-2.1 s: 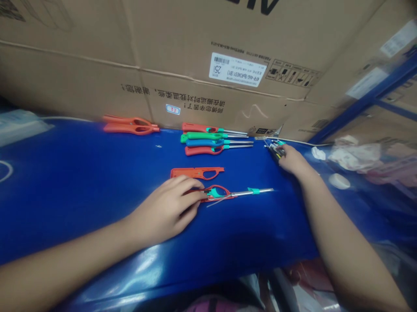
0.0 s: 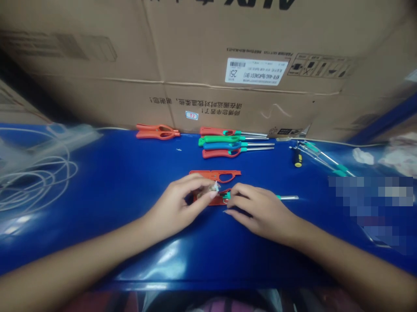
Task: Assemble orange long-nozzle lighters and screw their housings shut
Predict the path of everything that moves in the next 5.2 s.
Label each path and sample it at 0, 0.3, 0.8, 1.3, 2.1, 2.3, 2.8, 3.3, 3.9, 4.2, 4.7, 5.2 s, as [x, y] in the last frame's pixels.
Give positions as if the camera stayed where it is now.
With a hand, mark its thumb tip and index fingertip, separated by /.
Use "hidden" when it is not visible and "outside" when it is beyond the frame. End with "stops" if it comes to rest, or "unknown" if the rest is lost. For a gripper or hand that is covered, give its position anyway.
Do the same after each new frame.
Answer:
clear lighter fuel tank: [207, 190] [206, 193] [207, 198] [209, 202] [209, 205] [209, 205] [210, 207] [211, 207] [211, 207] [211, 207] [213, 202] [213, 201]
left hand: [214, 195]/[218, 191] [212, 197]/[221, 181] [214, 202]/[221, 194] [217, 207]/[223, 198] [217, 211]/[224, 199] [217, 212]/[226, 200] [218, 212]/[227, 201] [220, 212]/[229, 203] [221, 210]/[231, 201] [220, 210]/[230, 200] [220, 210]/[225, 197] [219, 207]/[225, 198]
right hand: [229, 212]/[228, 209] [231, 205]/[228, 203] [233, 197]/[234, 200] [231, 202]/[230, 206] [231, 203]/[229, 207] [231, 204]/[229, 207] [231, 203]/[229, 208] [230, 204]/[229, 209] [230, 204]/[229, 209] [229, 204]/[230, 210] [231, 200]/[231, 204] [230, 197]/[231, 202]

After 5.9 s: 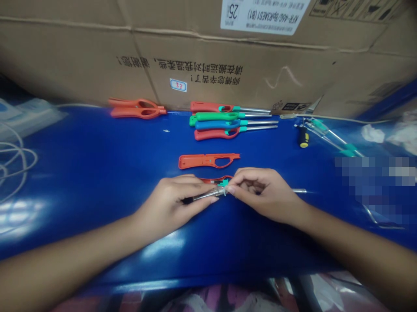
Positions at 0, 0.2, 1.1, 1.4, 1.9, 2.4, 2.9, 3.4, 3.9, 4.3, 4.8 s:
clear lighter fuel tank: [208, 193] [203, 188] [201, 190] [201, 190] [202, 190] [202, 190] [201, 189] [205, 185] stops
left hand: [214, 200]/[223, 188] [209, 195]/[218, 186] [200, 191]/[207, 191] [198, 193]/[206, 190] [200, 191]/[209, 188] [198, 192]/[206, 191] [199, 191]/[202, 178] [205, 205]/[220, 190] [207, 206]/[224, 191] [205, 203]/[223, 190] [201, 196]/[222, 192]
right hand: [227, 188]/[227, 194] [228, 188]/[225, 191] [232, 198]/[212, 187] [230, 198]/[212, 186] [229, 195]/[214, 186] [232, 203]/[211, 192] [238, 190]/[222, 179] [235, 190]/[226, 188] [248, 190]/[240, 189] [250, 185]/[244, 186] [246, 184]/[249, 188]

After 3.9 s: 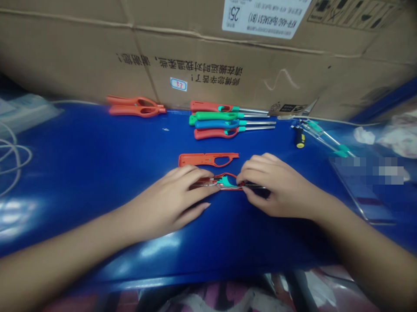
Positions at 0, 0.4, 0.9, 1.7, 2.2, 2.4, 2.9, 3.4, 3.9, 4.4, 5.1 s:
orange housing cover half: [208, 159] [208, 159] [208, 159] [212, 159] [212, 177] [212, 180] [209, 182] [209, 183] [209, 183] [212, 180] [216, 172]
clear lighter fuel tank: [205, 183] [205, 182] [205, 183] [196, 187] hidden hidden hidden hidden hidden hidden hidden
left hand: [207, 204]/[224, 189] [205, 201]/[223, 188] [201, 194]/[222, 190] [193, 163]/[194, 160] [200, 172]/[200, 177] [198, 175]/[201, 175] [194, 191]/[198, 182] [193, 192]/[198, 182] [196, 193]/[200, 179] [199, 190]/[200, 182] [201, 184]/[202, 174]
right hand: [248, 187]/[240, 187] [249, 183]/[243, 184] [245, 183]/[248, 187] [245, 174]/[235, 161] [236, 186]/[227, 165] [231, 189]/[225, 170] [226, 190]/[221, 175] [226, 191]/[220, 175] [227, 190]/[221, 175] [229, 186]/[232, 180] [238, 178]/[244, 175]

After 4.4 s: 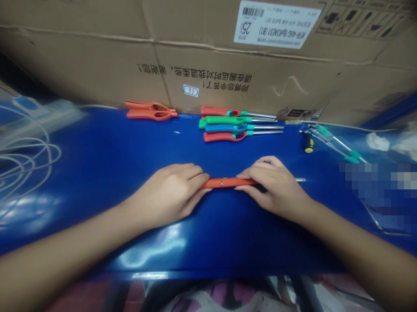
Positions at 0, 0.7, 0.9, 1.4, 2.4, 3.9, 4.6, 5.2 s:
orange long-nozzle lighter body: [229, 183] [234, 176] [237, 170] [234, 179] [233, 177] [230, 172] [227, 181] [228, 181]
orange housing cover half: [222, 180] [226, 173] [229, 167] [226, 177] [224, 178] [220, 174] [216, 183] [217, 182]
left hand: [209, 189]/[210, 182] [211, 184]/[212, 174] [212, 179]/[212, 169] [213, 166]/[218, 172] [214, 188]/[220, 177] [204, 183]/[213, 174] [219, 192]/[208, 201] [213, 193]/[220, 186]
right hand: [238, 187]/[240, 182] [246, 180]/[253, 177] [250, 174]/[255, 171] [243, 183]/[233, 173] [249, 177]/[247, 178] [252, 176]/[250, 172] [252, 184]/[248, 181] [252, 183]/[248, 178]

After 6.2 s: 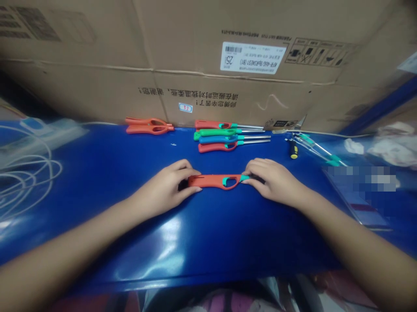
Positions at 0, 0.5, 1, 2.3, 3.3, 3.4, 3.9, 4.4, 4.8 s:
black and yellow screwdriver: [293, 149] [293, 149] hidden [205, 133] [244, 156] [245, 155] [246, 157] [248, 163] [244, 182]
tiny silver screw: hidden hidden hidden hidden [197, 173] [198, 172] [199, 176] [202, 187] [205, 204]
left hand: [201, 187]/[203, 177] [201, 187]/[204, 176] [197, 192]/[204, 179] [165, 153]/[168, 143] [198, 177]/[201, 176] [199, 178]/[203, 177] [200, 182]/[205, 180] [203, 189]/[209, 188] [205, 206]/[209, 211]
right hand: [244, 180]/[246, 180] [255, 166]/[254, 160] unknown

